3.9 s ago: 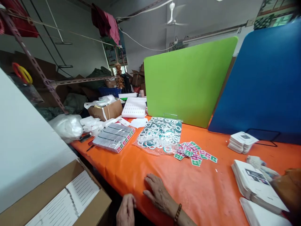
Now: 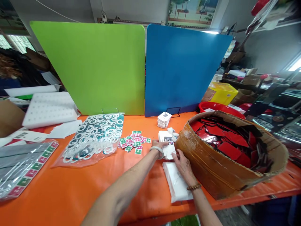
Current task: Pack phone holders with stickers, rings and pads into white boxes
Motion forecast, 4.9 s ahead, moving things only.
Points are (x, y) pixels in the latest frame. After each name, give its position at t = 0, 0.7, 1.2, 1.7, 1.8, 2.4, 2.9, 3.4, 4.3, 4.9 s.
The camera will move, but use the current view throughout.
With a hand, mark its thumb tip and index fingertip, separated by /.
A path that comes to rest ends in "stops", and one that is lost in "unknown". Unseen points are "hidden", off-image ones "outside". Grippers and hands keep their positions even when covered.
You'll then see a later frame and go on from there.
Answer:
stack of flat white box blanks: (167, 145) (115, 186) (111, 186) (108, 195) (110, 194) (98, 199) stops
small white printed box: hidden hidden hidden hidden hidden (109, 193) (85, 220) (75, 225) outside outside
right hand: (174, 154)/(175, 150) (128, 190)/(132, 179) (121, 191)/(125, 180) (116, 179)/(115, 177) (117, 179)/(117, 176) (112, 178)/(113, 178) (76, 209)/(86, 203) (82, 220)/(93, 212) outside outside

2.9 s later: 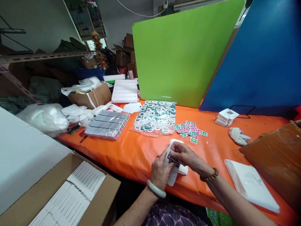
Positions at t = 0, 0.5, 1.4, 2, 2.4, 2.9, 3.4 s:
small white printed box: (172, 163) (164, 163) (171, 193) (171, 202) (173, 202) (177, 200) (175, 193)
left hand: (175, 163)/(169, 148) (162, 154)/(160, 159) (170, 189)/(169, 190) (174, 188)/(170, 187) (174, 192)/(171, 191) (176, 197)/(174, 193) (173, 187)/(173, 185)
right hand: (169, 153)/(173, 153) (170, 162)/(173, 162) (176, 191)/(175, 198) (176, 189)/(177, 190) (177, 195)/(177, 197) (179, 193)/(176, 197) (178, 194)/(176, 191)

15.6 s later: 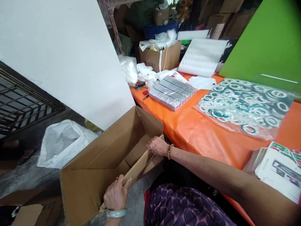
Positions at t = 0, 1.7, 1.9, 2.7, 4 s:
empty brown cardboard carton: (111, 163) (145, 116) stops
right hand: (151, 151)/(151, 152) outside outside outside outside

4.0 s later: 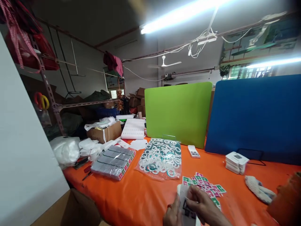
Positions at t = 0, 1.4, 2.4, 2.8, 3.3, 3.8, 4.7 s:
small white printed box: (188, 208) outside outside outside outside (199, 168) (201, 159)
right hand: (185, 201)/(191, 201) outside outside outside outside (205, 170)/(210, 168) (196, 196)/(195, 193)

